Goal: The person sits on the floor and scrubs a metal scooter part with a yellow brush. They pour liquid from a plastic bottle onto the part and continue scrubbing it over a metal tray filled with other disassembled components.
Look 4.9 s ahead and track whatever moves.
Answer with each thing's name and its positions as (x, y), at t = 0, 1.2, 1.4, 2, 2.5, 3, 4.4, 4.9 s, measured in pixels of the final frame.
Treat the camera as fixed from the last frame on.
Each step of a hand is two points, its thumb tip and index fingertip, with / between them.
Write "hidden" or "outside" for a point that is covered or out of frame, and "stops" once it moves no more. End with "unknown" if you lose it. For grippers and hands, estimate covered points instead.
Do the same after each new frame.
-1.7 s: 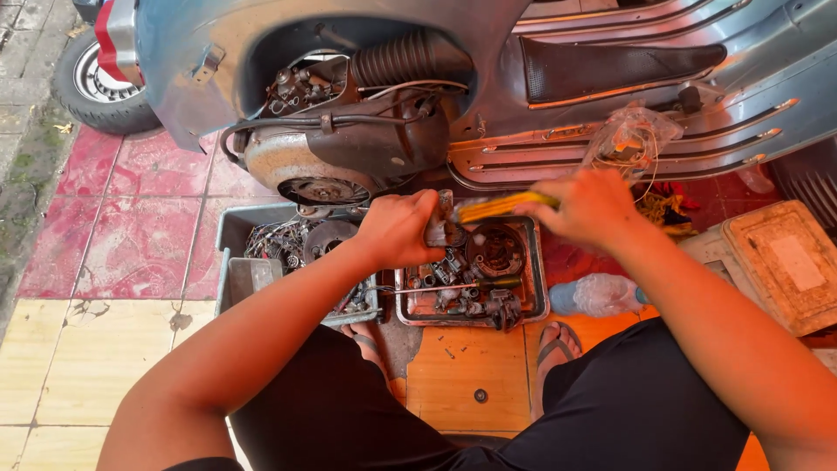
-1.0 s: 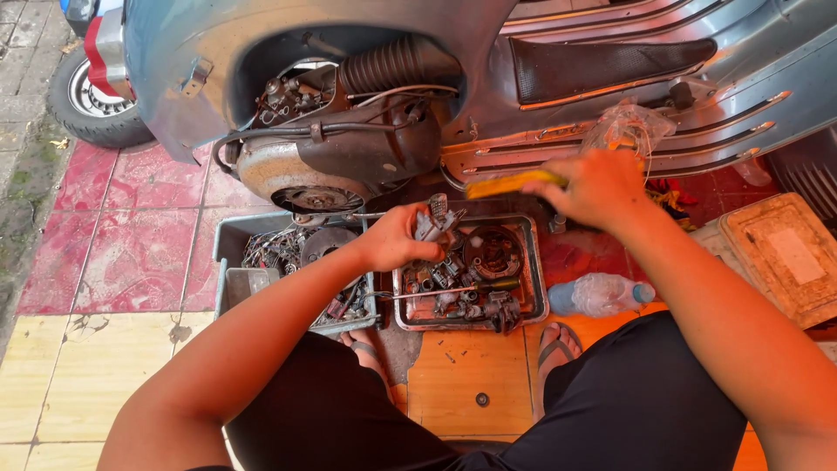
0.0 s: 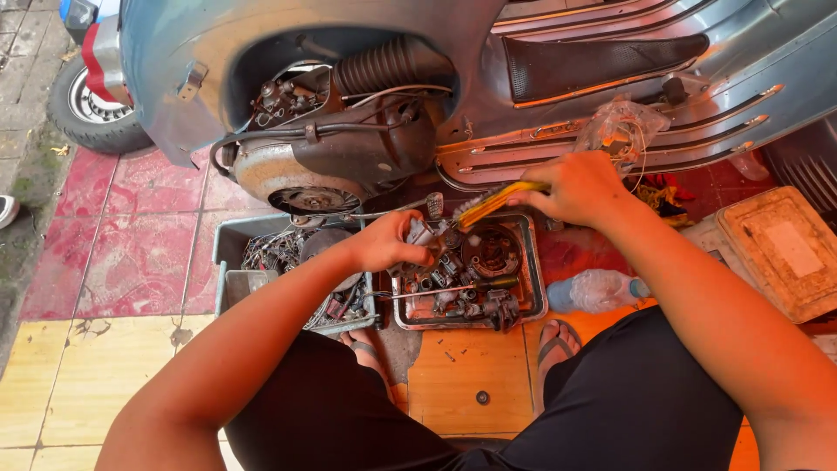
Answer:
yellow scrub brush: (504, 196) (493, 217) (495, 210) (483, 211) (502, 200) (511, 199) (499, 220) (512, 193)
grey metal carburetor body: (426, 235) (421, 247) (422, 252) (427, 224) (427, 219) (430, 221) (437, 227) (442, 228)
left hand: (437, 262)/(424, 247) (432, 277)/(426, 258) (434, 280)/(426, 262) (423, 249)/(417, 215) (422, 243)/(416, 212) (417, 242)/(417, 215) (428, 226)/(431, 237) (417, 227)/(421, 231)
right hand: (515, 197)/(525, 183) (501, 222)/(512, 211) (499, 215)/(510, 205) (493, 217)/(511, 215) (515, 206)/(537, 198) (522, 208)/(543, 194) (512, 224)/(531, 207) (521, 201)/(539, 196)

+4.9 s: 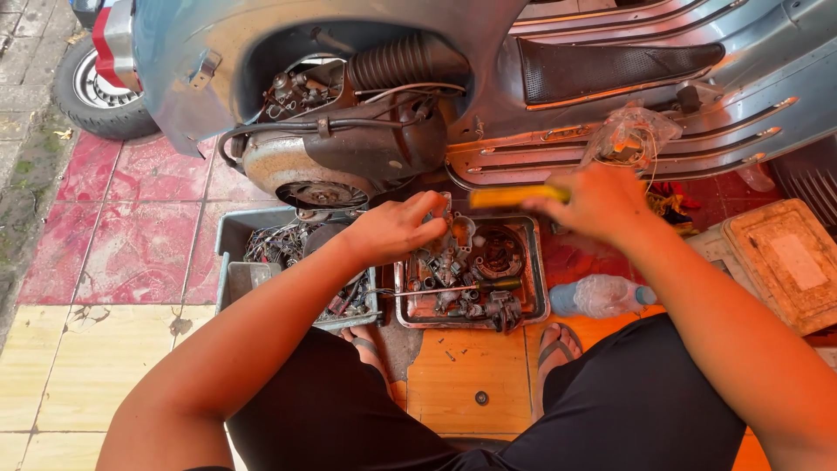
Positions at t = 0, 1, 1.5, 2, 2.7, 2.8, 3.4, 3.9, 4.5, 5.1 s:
yellow scrub brush: (522, 195) (518, 177) (500, 181) (499, 196) (500, 206) (505, 202) (520, 165) (516, 155) (481, 211) (488, 224)
grey metal carburetor body: (450, 228) (436, 195) (432, 189) (424, 188) (432, 204) (441, 210) (482, 210) (467, 218) (434, 221) (433, 227)
left hand: (425, 226)/(429, 231) (438, 204)/(427, 189) (444, 204)/(430, 192) (418, 185)/(424, 194) (435, 163)/(451, 201) (438, 184)/(439, 210) (479, 211)/(475, 212) (449, 183)/(469, 193) (416, 187)/(425, 201) (418, 193)/(434, 228)
right hand: (531, 204)/(549, 200) (523, 182)/(533, 193) (509, 186)/(523, 193) (501, 197)/(514, 198) (502, 210)/(516, 209) (510, 207)/(528, 206) (496, 210)/(515, 199) (475, 204)/(507, 195) (496, 199)/(499, 213) (492, 232)/(517, 217)

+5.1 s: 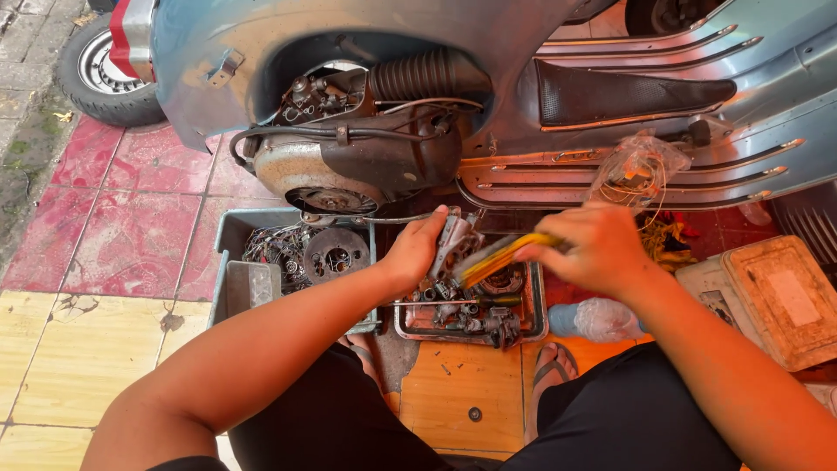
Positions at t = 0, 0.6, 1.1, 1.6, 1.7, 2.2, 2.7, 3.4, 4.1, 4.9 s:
yellow scrub brush: (511, 250) (542, 217) (522, 252) (520, 257) (526, 245) (516, 251) (546, 208) (520, 217) (520, 224) (541, 204)
grey metal carburetor body: (454, 247) (460, 255) (468, 264) (473, 260) (473, 260) (458, 272) (458, 256) (448, 235) (453, 245) (450, 236)
left hand: (441, 212)/(454, 248) (441, 218)/(458, 240) (465, 232)/(462, 260) (474, 232)/(472, 261) (467, 232)/(462, 256) (467, 243)/(449, 255) (456, 223)/(446, 242) (454, 194)/(445, 199) (447, 202)/(447, 242) (418, 195)/(438, 223)
right hand: (516, 258)/(541, 244) (553, 224)/(576, 217) (527, 261)/(552, 244) (521, 264)/(554, 252) (533, 254)/(568, 240) (510, 262)/(545, 248) (554, 216)/(590, 212) (519, 222)/(554, 228) (522, 225)/(549, 226) (538, 209)/(558, 215)

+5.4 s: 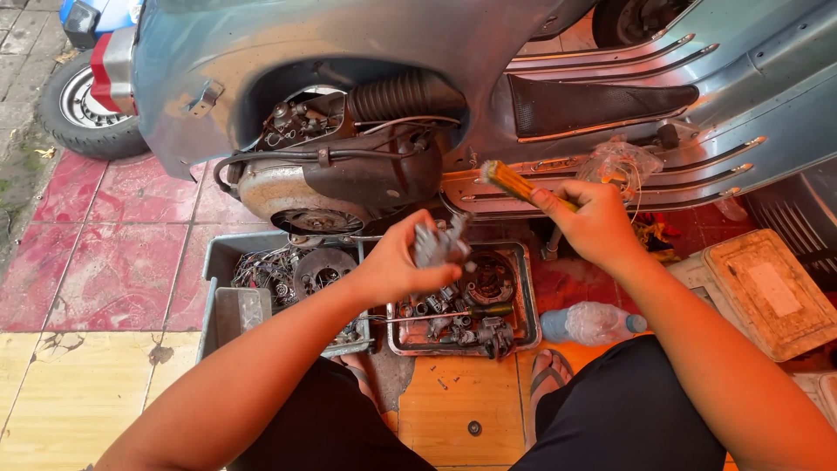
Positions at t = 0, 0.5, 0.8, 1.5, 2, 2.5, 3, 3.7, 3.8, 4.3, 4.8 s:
yellow scrub brush: (532, 194) (524, 248) (518, 243) (518, 256) (532, 229) (517, 213) (497, 226) (517, 217) (511, 230) (480, 261) (512, 224)
grey metal carburetor body: (442, 245) (442, 269) (438, 265) (446, 283) (451, 277) (436, 234) (419, 238) (422, 246) stops
left hand: (460, 275)/(438, 246) (440, 299)/(436, 258) (430, 288)/(432, 252) (437, 293)/(440, 270) (457, 289)/(439, 272) (454, 257)/(427, 235) (416, 210)/(418, 225) (425, 211)/(414, 231) (424, 216)/(416, 231) (429, 228)/(422, 233) (426, 218)/(414, 232)
right hand: (535, 192)/(554, 222) (531, 253)/(558, 238) (524, 247)/(558, 236) (524, 261)/(556, 247) (541, 231)/(570, 229) (526, 225)/(520, 222) (507, 236)/(502, 222) (530, 223)/(536, 209) (523, 239)/(523, 222) (492, 262)/(495, 249) (520, 236)/(521, 220)

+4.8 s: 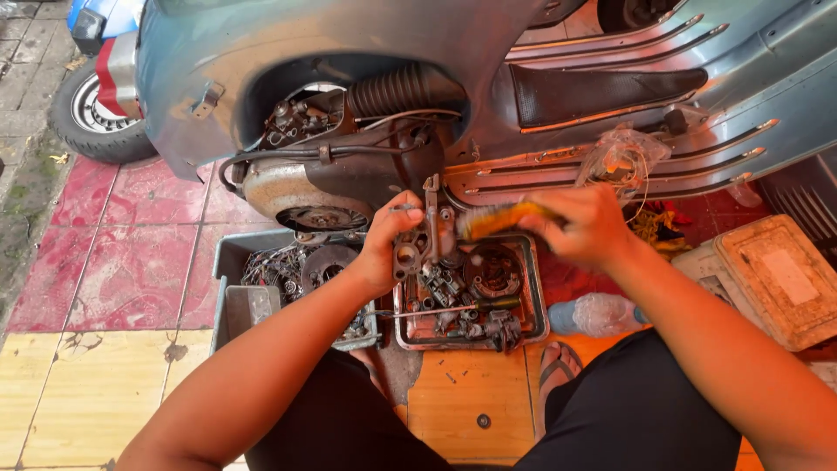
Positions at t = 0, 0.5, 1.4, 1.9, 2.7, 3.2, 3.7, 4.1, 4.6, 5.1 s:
yellow scrub brush: (511, 215) (488, 256) (506, 226) (502, 219) (512, 197) (499, 239) (488, 254) (487, 258) (517, 225) (505, 213)
grey metal carburetor body: (424, 237) (431, 247) (428, 239) (430, 232) (431, 234) (427, 234) (422, 233) (426, 237) (441, 241) (437, 238)
left hand: (423, 211)/(412, 226) (429, 228)/(421, 232) (426, 219)/(413, 228) (427, 210)/(420, 223) (422, 211)/(412, 226) (414, 209)/(420, 223) (409, 204)/(420, 217) (425, 206)/(426, 221) (464, 278)/(435, 239) (456, 243)/(436, 236)
right hand: (520, 227)/(521, 210) (497, 260)/(499, 240) (515, 236)/(520, 223) (516, 228)/(520, 211) (522, 208)/(534, 191) (507, 244)/(514, 228) (500, 251)/(513, 232) (502, 253)/(516, 234) (524, 238)/(533, 230) (515, 225)/(527, 226)

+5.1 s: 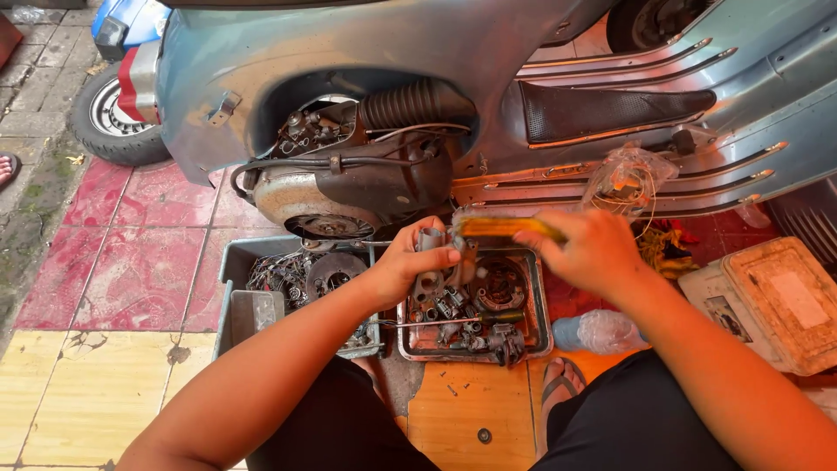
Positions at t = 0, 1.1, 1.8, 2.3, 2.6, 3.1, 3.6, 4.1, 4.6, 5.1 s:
yellow scrub brush: (511, 226) (528, 214) (517, 263) (532, 243) (537, 228) (525, 257) (536, 235) (531, 253) (526, 241) (525, 233)
grey metal carburetor body: (443, 250) (449, 249) (457, 287) (459, 285) (460, 289) (459, 286) (459, 286) (459, 263) (447, 258) (441, 244)
left hand: (462, 255)/(442, 248) (467, 273)/(444, 247) (455, 318)/(454, 274) (453, 319)/(451, 273) (458, 324)/(455, 275) (461, 320)/(455, 271) (458, 320)/(452, 271) (473, 297)/(448, 258) (446, 224)/(444, 241) (431, 211)/(455, 231)
right hand: (521, 239)/(533, 240) (530, 226)/(536, 226) (525, 262)/(542, 244) (542, 243)/(560, 228) (545, 235)/(563, 217) (526, 264)/(541, 242) (541, 237)/(557, 231) (534, 258)/(543, 259) (528, 238)/(543, 244) (527, 235)/(538, 233)

